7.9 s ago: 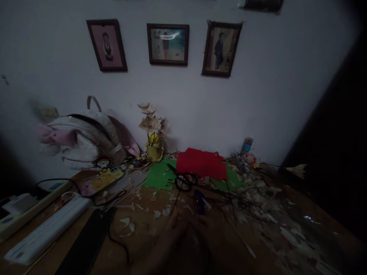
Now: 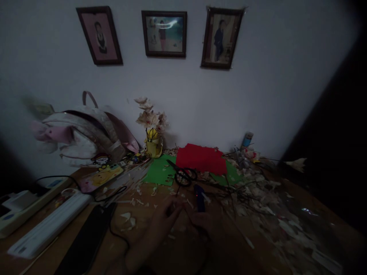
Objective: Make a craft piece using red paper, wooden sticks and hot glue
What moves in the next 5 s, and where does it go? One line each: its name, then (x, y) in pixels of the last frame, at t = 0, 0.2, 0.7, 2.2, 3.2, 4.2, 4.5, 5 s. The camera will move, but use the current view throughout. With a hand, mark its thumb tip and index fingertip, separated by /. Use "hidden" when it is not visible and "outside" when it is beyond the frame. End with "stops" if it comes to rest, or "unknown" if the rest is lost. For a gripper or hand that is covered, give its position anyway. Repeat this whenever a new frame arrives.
left hand: (182, 205)/(182, 209) (182, 206)/(184, 205) (181, 207)/(185, 203) (180, 203)/(180, 211) (185, 217)/(185, 215) (185, 221)/(180, 218) (185, 220)/(182, 212) (188, 212)/(183, 217)

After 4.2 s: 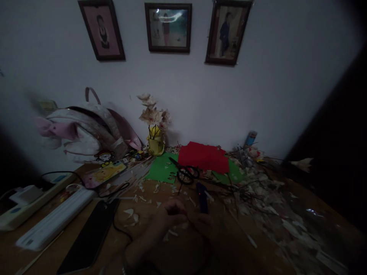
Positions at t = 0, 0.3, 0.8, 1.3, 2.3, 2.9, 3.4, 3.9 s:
left hand: (189, 219)/(183, 215) (188, 217)/(185, 210) (191, 210)/(186, 214) (193, 213)/(189, 217) (182, 219)/(186, 218) (185, 215)/(186, 212) stops
right hand: (192, 222)/(188, 226) (193, 225)/(191, 226) (217, 201)/(212, 202) (219, 195)/(215, 197) (193, 223)/(187, 217) (195, 221)/(189, 215) (194, 220)/(192, 213) unknown

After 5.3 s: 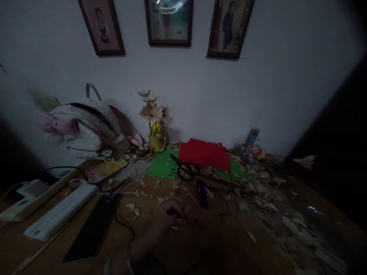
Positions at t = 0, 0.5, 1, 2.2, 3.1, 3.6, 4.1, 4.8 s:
left hand: (186, 222)/(180, 220) (182, 195)/(180, 206) (191, 207)/(186, 215) (188, 215)/(186, 225) (208, 168)/(213, 167) unknown
right hand: (184, 222)/(180, 213) (217, 204)/(208, 200) unknown

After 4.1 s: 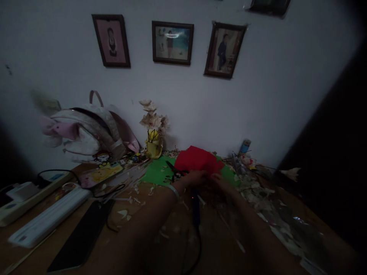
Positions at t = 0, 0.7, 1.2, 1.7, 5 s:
left hand: (208, 181)/(209, 177) (207, 177)/(206, 173) (208, 178)/(207, 174) (203, 168)/(204, 164) (187, 222)/(187, 218)
right hand: (208, 175)/(209, 179) (208, 177)/(209, 183) (206, 174)/(207, 178) (220, 172)/(218, 175) (187, 220)/(187, 221)

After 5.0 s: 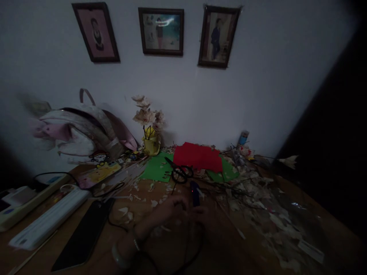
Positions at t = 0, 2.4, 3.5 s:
left hand: (187, 216)/(187, 211) (186, 205)/(189, 195) (187, 205)/(191, 203)
right hand: (187, 214)/(188, 215) (191, 208)/(188, 210) (192, 205)/(190, 207)

